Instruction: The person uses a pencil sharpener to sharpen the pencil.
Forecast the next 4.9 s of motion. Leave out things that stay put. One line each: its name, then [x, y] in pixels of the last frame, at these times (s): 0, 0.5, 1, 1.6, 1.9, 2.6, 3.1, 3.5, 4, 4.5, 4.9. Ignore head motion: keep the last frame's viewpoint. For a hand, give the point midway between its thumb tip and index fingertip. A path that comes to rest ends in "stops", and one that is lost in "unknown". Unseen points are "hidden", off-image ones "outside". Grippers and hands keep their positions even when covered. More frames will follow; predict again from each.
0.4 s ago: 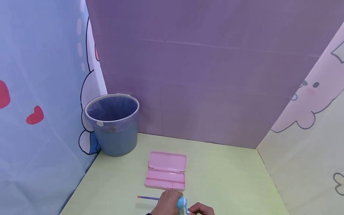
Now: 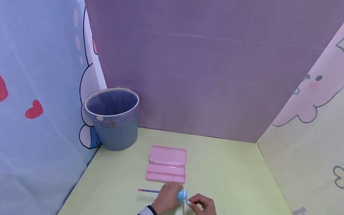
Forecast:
right hand: [186, 196] [186, 194] [187, 192] [187, 187] [187, 185] [187, 182] stops

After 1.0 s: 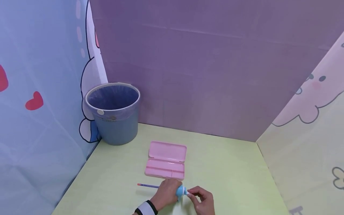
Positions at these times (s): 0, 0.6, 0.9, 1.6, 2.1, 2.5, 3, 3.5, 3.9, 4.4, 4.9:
right hand: [186, 188] [186, 183] [185, 182] [185, 178] [185, 177] [185, 176] [185, 175] [185, 176] [185, 176] stops

